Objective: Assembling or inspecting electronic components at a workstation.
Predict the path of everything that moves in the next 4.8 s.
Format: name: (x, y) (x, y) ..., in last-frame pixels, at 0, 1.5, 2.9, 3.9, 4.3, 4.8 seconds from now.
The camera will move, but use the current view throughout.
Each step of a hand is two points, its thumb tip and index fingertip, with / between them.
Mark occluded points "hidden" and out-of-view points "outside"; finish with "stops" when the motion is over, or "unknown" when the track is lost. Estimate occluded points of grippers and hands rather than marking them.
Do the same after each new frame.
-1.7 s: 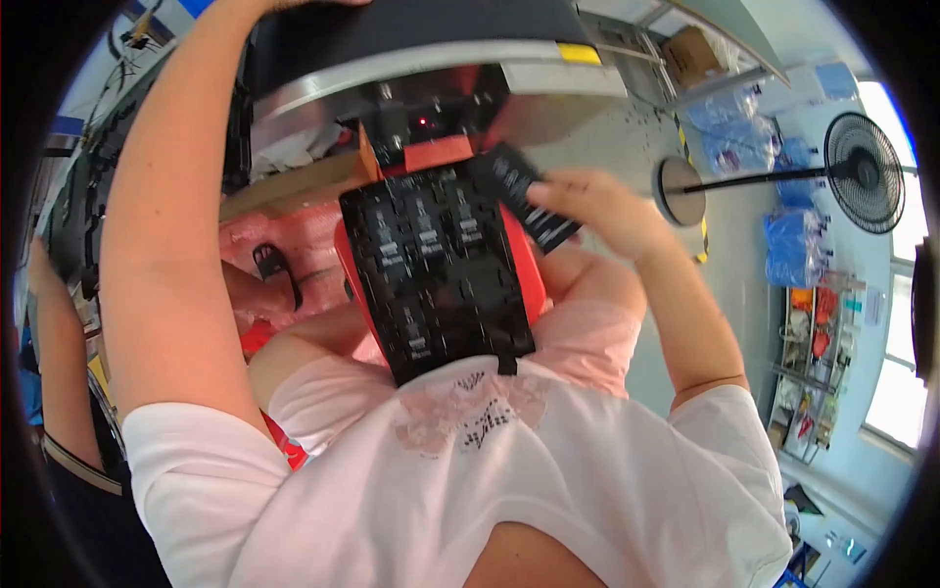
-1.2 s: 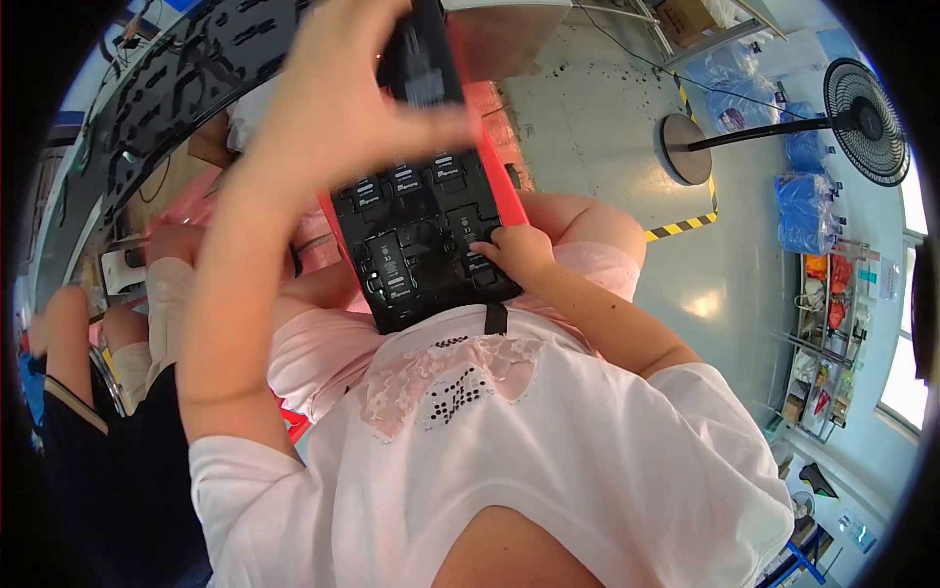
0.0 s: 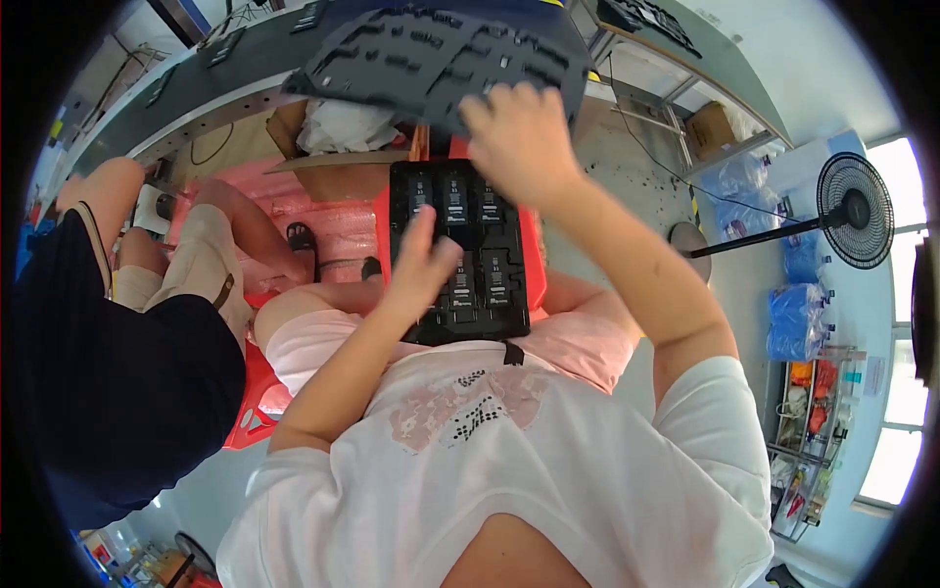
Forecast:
black plastic tray: (433, 66) (465, 244) (457, 239) stops
black phone battery: hidden outside (463, 203) (458, 192) stops
black phone battery: hidden outside (430, 154) (416, 185) stops
black phone battery: hidden (281, 19) (281, 19) (537, 11) (508, 123) (491, 186)
left hand: (428, 244)/(425, 213) (404, 209)/(387, 220) (437, 187)/(432, 99) (464, 226)/(467, 194) (449, 233)/(453, 198) (487, 258)/(487, 216)
right hand: (489, 141)/(481, 109) (513, 271)/(533, 262) (468, 219)/(476, 196) (531, 3)/(561, 3) (508, 111)/(521, 124) (534, 186)/(538, 173)

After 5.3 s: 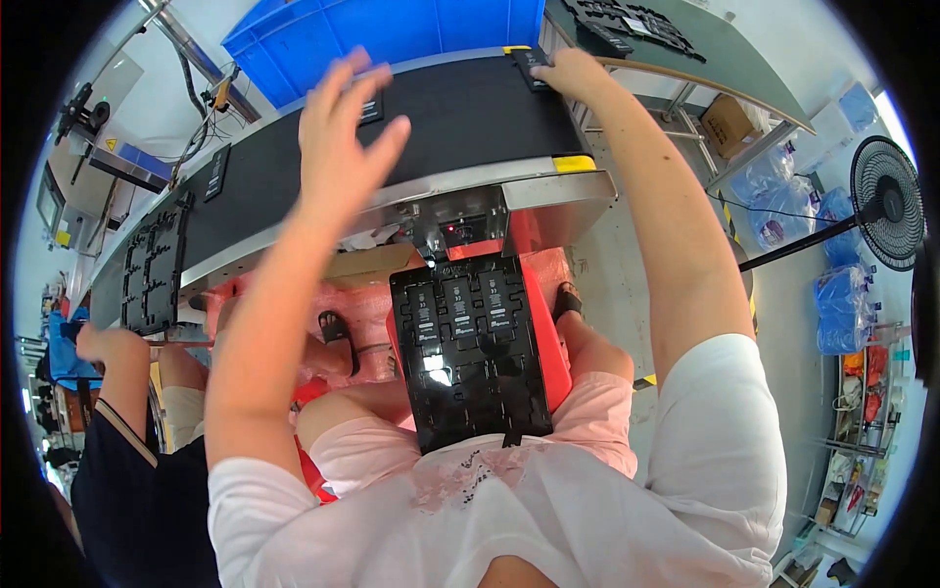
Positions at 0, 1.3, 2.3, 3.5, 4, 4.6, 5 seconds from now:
black phone battery: (532, 69) (479, 391) (466, 391) hidden hidden hidden hidden
black phone battery: (367, 106) (443, 392) (431, 397) hidden hidden hidden hidden
black phone battery: (217, 172) hidden (489, 181) (508, 367) hidden hidden hidden
black plastic tray: (154, 265) (154, 265) (154, 265) (392, 404) (469, 358) stops
black phone battery: hidden hidden hidden (291, 294) (291, 294) (291, 294) (460, 76)
left hand: (405, 136)/(389, 84) (463, 421)/(443, 378) (426, 380)/(413, 349) (294, 380)/(312, 368) (396, 333)/(392, 338) (396, 339)/(389, 334) (330, 112)/(322, 63)
right hand: (523, 72)/(553, 72) (490, 419)/(477, 387) (488, 181)/(512, 186) (514, 398)/(505, 371) (515, 337)/(536, 328) (519, 361)/(549, 349) (458, 76)/(486, 73)

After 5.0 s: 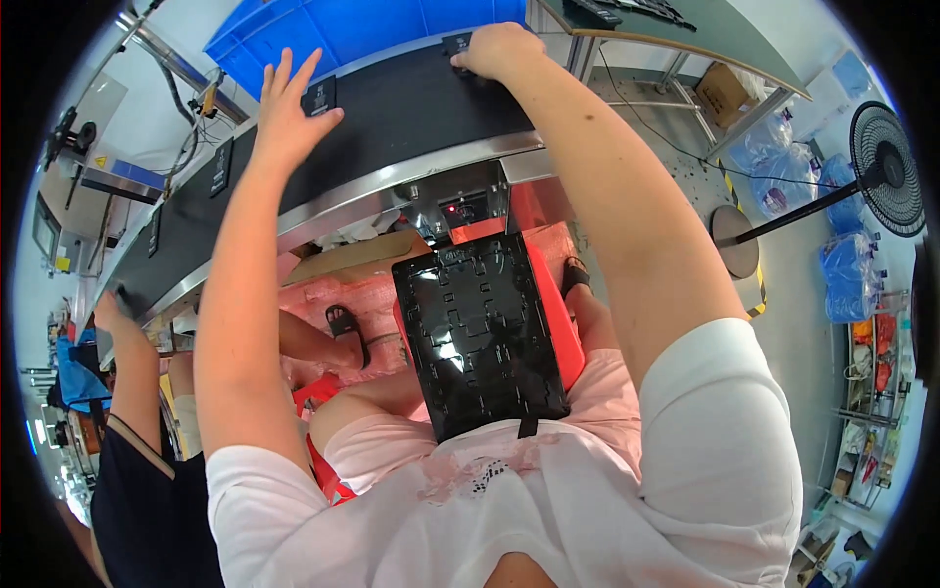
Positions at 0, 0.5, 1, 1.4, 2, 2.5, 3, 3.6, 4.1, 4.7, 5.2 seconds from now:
black phone battery: (463, 53) (440, 272) (461, 298) (465, 295) (467, 284) stops
black phone battery: (319, 97) (363, 202) (420, 318) (435, 297) stops
black phone battery: (220, 168) (220, 168) (220, 168) (220, 168) (473, 43) (488, 290) (507, 274) stops
black phone battery: (154, 229) (154, 229) (154, 229) (154, 229) (154, 229) (354, 85) (433, 306) (458, 380) stops
black phone battery: hidden hidden (143, 255) (143, 255) (143, 255) (143, 255) (143, 255) hidden hidden (453, 204) (529, 364)
black phone battery: hidden hidden hidden hidden (185, 244) (185, 244) (185, 244) (185, 244) (185, 244) (321, 226) (421, 223)
left hand: (329, 96)/(318, 48) (412, 101)/(375, 58) (448, 349)/(420, 285) (456, 321)/(444, 284) (339, 197)/(340, 166) (345, 120)/(364, 61) (431, 335)/(435, 246) (473, 408)/(460, 371) (468, 405)/(457, 368) (317, 132)/(299, 72) (393, 171)/(362, 106)
right hand: (458, 54)/(487, 51) (470, 286)/(504, 285) (465, 331)/(457, 294) (473, 320)/(466, 291) (466, 47)/(493, 44) (501, 270)/(508, 287) (516, 288)/(534, 281) (501, 307)/(501, 283) (377, 57)/(405, 57) (442, 209)/(461, 213) (533, 366)/(546, 378)

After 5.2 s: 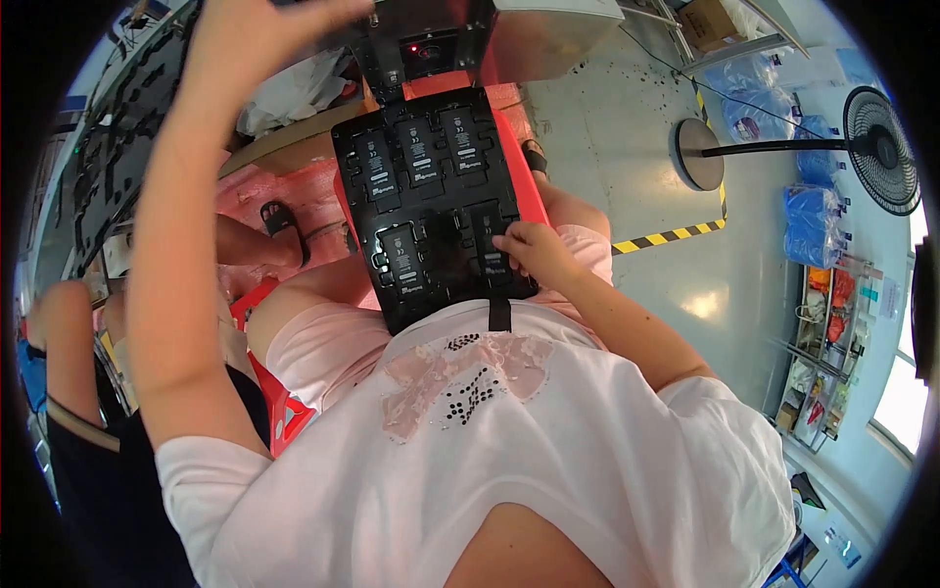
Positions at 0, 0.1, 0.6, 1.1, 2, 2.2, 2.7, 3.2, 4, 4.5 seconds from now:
black phone battery: (374, 51) (403, 92) (443, 254) (439, 243) hidden hidden hidden hidden hidden hidden
black plastic tray: (125, 132) (125, 132) (125, 132) (232, 29) (425, 228) (435, 213) (431, 202) (439, 222) (433, 214) (433, 214)
black phone battery: hidden hidden hidden (123, 65) (123, 65) (123, 65) (123, 65) (123, 65) outside (423, 171)
left hand: (342, 4)/outside (409, 142)/(402, 40) (461, 272)/(452, 224) (159, 113)/(209, 82) (323, 227)/(324, 241) (342, 213)/(338, 224) (358, 205)/(351, 224) (372, 233)/(361, 242) outside outside
right hand: (493, 244)/(508, 258) (497, 239)/(512, 246) (494, 282)/(482, 243) (497, 269)/(497, 256) (464, 185)/(487, 187) (471, 171)/(494, 162) (469, 155)/(492, 154) (485, 182)/(510, 193) outside (419, 175)/(439, 180)

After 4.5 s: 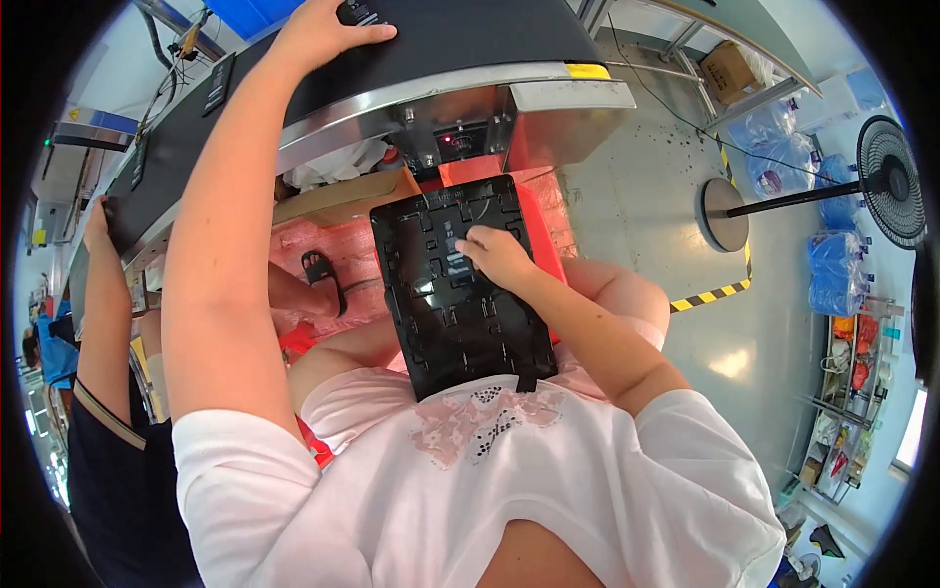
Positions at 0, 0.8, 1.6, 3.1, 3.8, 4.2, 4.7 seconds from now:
black phone battery: (357, 12) (408, 253) (407, 242) stops
black phone battery: (217, 84) (217, 84) outside (493, 223) stops
black phone battery: (139, 162) (139, 162) (261, 48) (431, 328) (437, 338) stops
black phone battery: hidden (105, 211) (105, 211) (105, 211) outside (507, 294) (520, 321)
black phone battery: hidden hidden (90, 216) (90, 216) (226, 81) (324, 181) (480, 332)
left hand: (388, 33)/outside (431, 268)/(422, 234) (298, 53)/outside (460, 356)/(447, 312) (237, 100)/(233, 46) (288, 83)/(259, 31) (492, 352)/(475, 293)
right hand: (453, 249)/(471, 254) (455, 269)/(447, 234) outside (422, 243)/(426, 221) outside/(412, 7) (515, 279)/(519, 291) (529, 323)/(540, 309)

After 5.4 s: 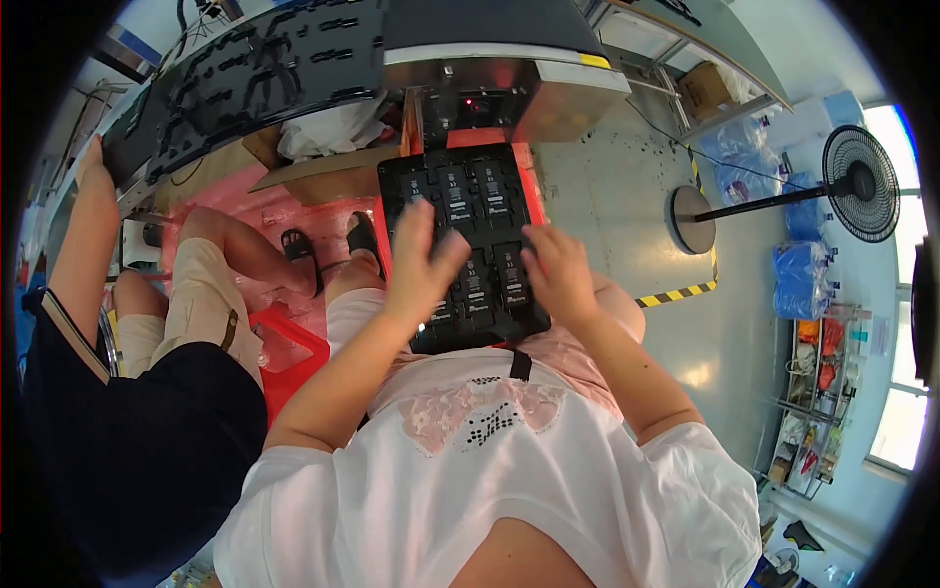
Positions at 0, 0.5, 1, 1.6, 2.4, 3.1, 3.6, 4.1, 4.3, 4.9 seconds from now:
black plastic tray: (264, 81) (342, 143) (408, 267) (465, 244) (449, 242) stops
black phone battery: hidden (281, 5) (281, 5) (281, 5) (281, 5) outside (445, 142) (456, 190) (458, 192) (442, 178)
black phone battery: hidden (112, 137) (112, 137) (112, 137) (112, 137) outside (345, 102) (413, 198) stops
black phone battery: hidden hidden hidden (101, 134) (101, 134) (101, 134) (101, 134) (101, 134) (101, 134) outside
left hand: (447, 239)/(422, 200) (242, 188)/(269, 171) (324, 247)/(341, 246) (393, 237)/(391, 241) (399, 240)/(378, 262) (363, 17)/outside (390, 159)/(358, 69) (431, 243)/(426, 198) (441, 236)/(431, 196) (410, 179)/(418, 131)
right hand: (525, 257)/(523, 232) (504, 244)/(494, 243) (446, 255)/(454, 232) (525, 235)/(524, 240) (458, 72)/(480, 99) outside (464, 163)/(492, 178) (467, 251)/(465, 213) (480, 244)/(477, 210) outside

